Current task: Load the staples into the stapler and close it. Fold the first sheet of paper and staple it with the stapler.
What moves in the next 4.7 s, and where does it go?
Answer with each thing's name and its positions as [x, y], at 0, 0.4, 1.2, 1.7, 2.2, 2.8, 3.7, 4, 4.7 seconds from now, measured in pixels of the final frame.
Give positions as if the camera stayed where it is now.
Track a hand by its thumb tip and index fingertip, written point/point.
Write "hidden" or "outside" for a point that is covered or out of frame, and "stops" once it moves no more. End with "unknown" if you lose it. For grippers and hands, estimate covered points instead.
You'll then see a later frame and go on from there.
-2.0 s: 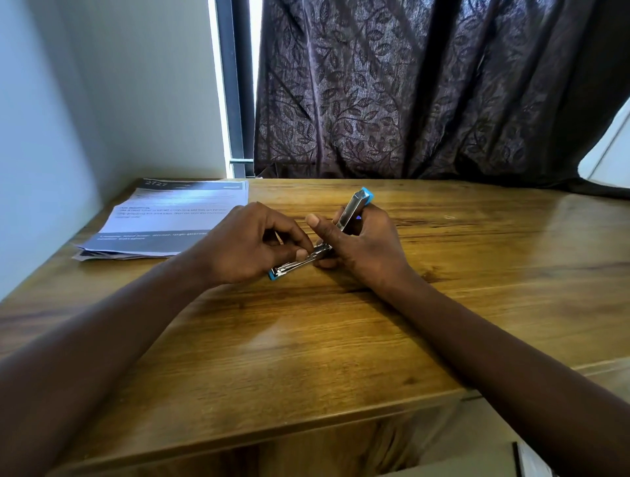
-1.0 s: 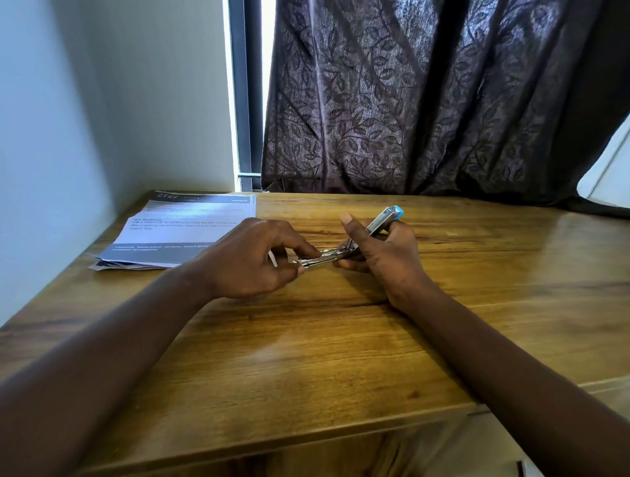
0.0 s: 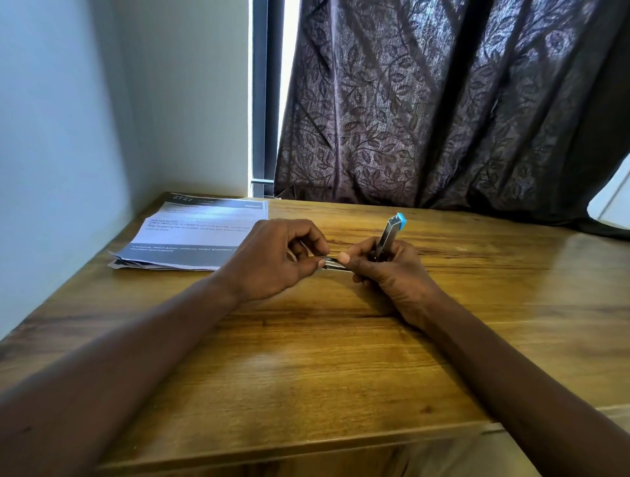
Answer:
metal stapler with blue tips: [362, 258] [361, 261] [333, 248] [339, 249] [340, 251] [346, 256] [378, 272] stops
left hand: [323, 262]/[326, 252] [319, 251]/[320, 245] [333, 252]/[334, 240] [318, 264]/[327, 228] [314, 263]/[326, 228] [318, 259]/[323, 226] [202, 231]/[184, 217] [206, 248]/[182, 223] [205, 240]/[183, 220]
right hand: [342, 260]/[348, 260] [345, 258]/[341, 253] [332, 251]/[314, 250] [330, 262]/[328, 235] [330, 263]/[327, 233] [336, 264]/[337, 244] [302, 231]/[311, 236] [250, 206]/[272, 219] [260, 209]/[268, 209]

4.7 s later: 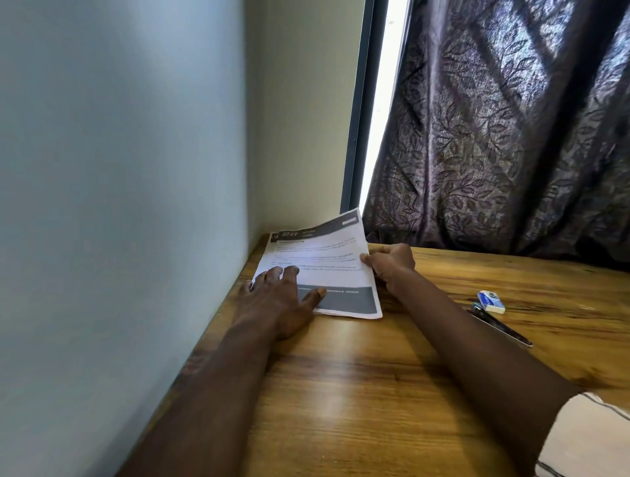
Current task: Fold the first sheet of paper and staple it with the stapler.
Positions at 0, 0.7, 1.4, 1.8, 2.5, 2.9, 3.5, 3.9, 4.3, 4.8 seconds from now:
printed sheet 2727 Lemon Juicing: [320, 266] [378, 255] [409, 247] [437, 339] [444, 367] [448, 367] [430, 358] [428, 351] [409, 345] [407, 350]
left hand: [323, 286]/[297, 264] [324, 261]/[309, 222] [325, 240]/[310, 236] [350, 304]/[332, 319] [447, 421]/[429, 364] [422, 396]/[407, 368] [432, 348]/[418, 314] [398, 335]/[365, 290] [379, 324]/[363, 290] [385, 328]/[367, 291]
right hand: [360, 255]/[368, 255] [431, 242]/[429, 226] [449, 242]/[445, 238] [470, 307]/[462, 321] [418, 346]/[399, 320] [416, 346]/[396, 322] [419, 344]/[403, 313] [419, 346]/[407, 314] [379, 324]/[373, 308] [403, 328]/[403, 296]

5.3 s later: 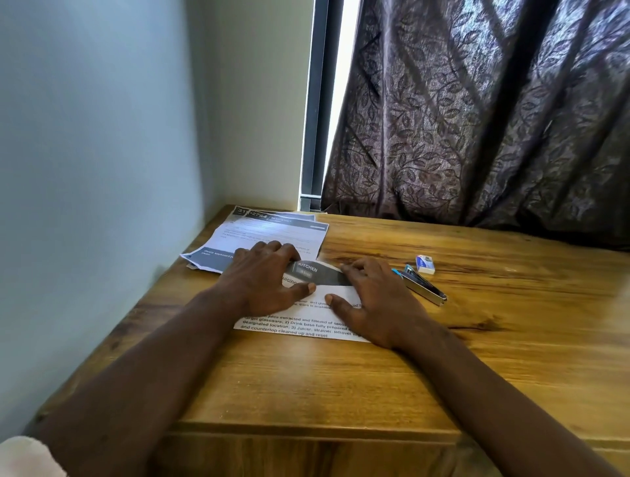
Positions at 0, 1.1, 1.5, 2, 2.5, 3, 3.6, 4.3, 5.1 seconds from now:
metal stapler with blue tips: [421, 284] [421, 284] [421, 284] [408, 251] [343, 240] [332, 238] [335, 233] [336, 238] [338, 241]
printed sheet 2727 Lemon Juicing: [317, 303] [382, 339] [393, 343] [393, 342] [373, 305] [370, 303] [373, 302] [380, 303] [381, 305]
printed sheet 2764 Clean Keyboard: [260, 239] [244, 248] stops
left hand: [315, 285]/[300, 257] [350, 289]/[352, 275] [393, 269]/[408, 253] [394, 259]/[399, 250] [343, 240]/[344, 242] [335, 228]/[331, 246] [337, 230]/[339, 238] [341, 233]/[340, 244] [344, 237]/[344, 247]
right hand: [325, 295]/[339, 259] [383, 298]/[376, 292] [399, 296]/[393, 291] [396, 295]/[393, 289] [371, 268]/[370, 269] [343, 260]/[349, 255] [338, 267]/[348, 248] [348, 261]/[358, 255] [351, 261]/[354, 256]

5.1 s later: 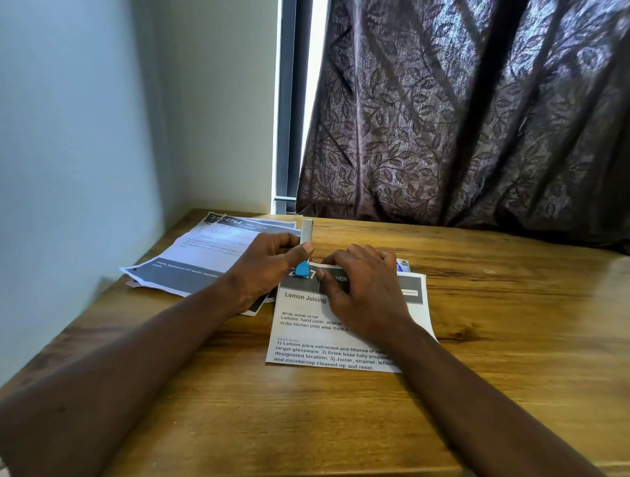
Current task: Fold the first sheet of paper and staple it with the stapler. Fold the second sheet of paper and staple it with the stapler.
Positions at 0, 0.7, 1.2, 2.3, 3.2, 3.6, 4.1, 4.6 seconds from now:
metal stapler with blue tips: [305, 248] [275, 283] hidden [275, 274] [275, 274] [276, 277] [277, 277] [284, 277]
printed sheet 2727 Lemon Juicing: [351, 318] [357, 315] [371, 272] [404, 250] stops
printed sheet 2764 Clean Keyboard: [212, 256] [212, 256] [212, 256] [212, 256] [236, 262] [229, 263] [226, 244] [228, 144]
left hand: [311, 243]/[312, 253] [297, 230]/[273, 256] [310, 242]/[317, 235] [372, 231]/[349, 227] [231, 239]/[206, 223] [208, 221]/[192, 207] [183, 202]/[179, 182] [139, 128]/[118, 107]
right hand: [318, 269]/[323, 263] [330, 263]/[333, 262] [402, 244]/[416, 216] [394, 297]/[400, 264] [277, 255]/[280, 247] [273, 262]/[270, 263] [274, 262]/[273, 260] [307, 218]/[307, 211]

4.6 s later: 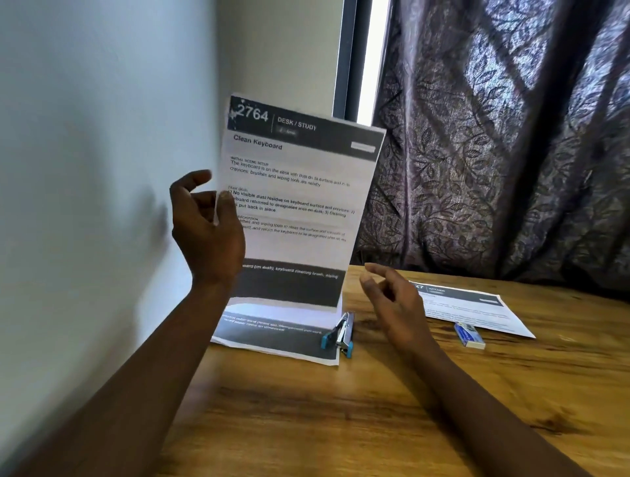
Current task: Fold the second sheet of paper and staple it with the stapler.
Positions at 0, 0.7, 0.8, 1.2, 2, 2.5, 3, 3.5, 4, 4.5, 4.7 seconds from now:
printed sheet 2764 Clean Keyboard: [295, 205] [351, 224] [351, 225] [361, 209] [429, 368] [440, 389] [426, 384] [414, 379] [423, 388] [440, 391] [439, 393]
left hand: [222, 193]/[206, 175] [278, 215]/[296, 226] [279, 216]/[299, 229] [295, 228]/[303, 240] [393, 354]/[399, 302] [473, 393]/[468, 336] [455, 425]/[455, 362] [408, 394]/[421, 365] [423, 402]/[411, 349] stops
right hand: [366, 275]/[364, 266] [408, 245]/[388, 251] [413, 244]/[391, 250] [417, 251]/[410, 245] [481, 358]/[492, 304] [452, 371]/[432, 351] [449, 367]/[438, 342] [445, 371]/[429, 354] [425, 398]/[416, 356] [518, 416]/[516, 373] [485, 372]/[478, 348]

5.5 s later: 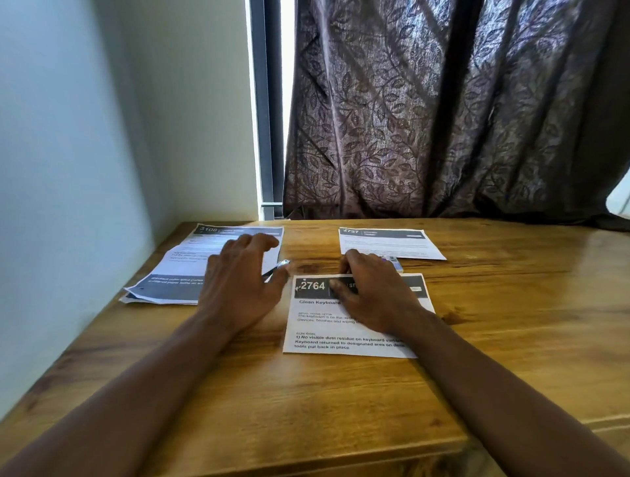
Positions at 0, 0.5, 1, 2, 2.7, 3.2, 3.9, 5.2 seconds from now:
metal stapler with blue tips: [275, 269] [276, 274] [273, 241] [292, 256] [294, 259] [270, 249] hidden [250, 284]
printed sheet 2764 Clean Keyboard: [354, 315] [352, 318] [348, 317] [349, 321] [351, 322] [351, 321] [363, 297] [386, 240]
left hand: [293, 264]/[278, 238] [288, 281]/[271, 269] [276, 240]/[279, 246] [300, 258]/[297, 265] [302, 261]/[306, 270] [275, 252]/[268, 250] [313, 287]/[317, 270] [357, 233]/[337, 233]
right hand: [330, 281]/[341, 274] [324, 284]/[330, 280] [321, 280]/[322, 272] [313, 279]/[312, 268] [314, 280]/[314, 271] [318, 274]/[320, 272] [350, 241]/[352, 237] [418, 266]/[429, 256]

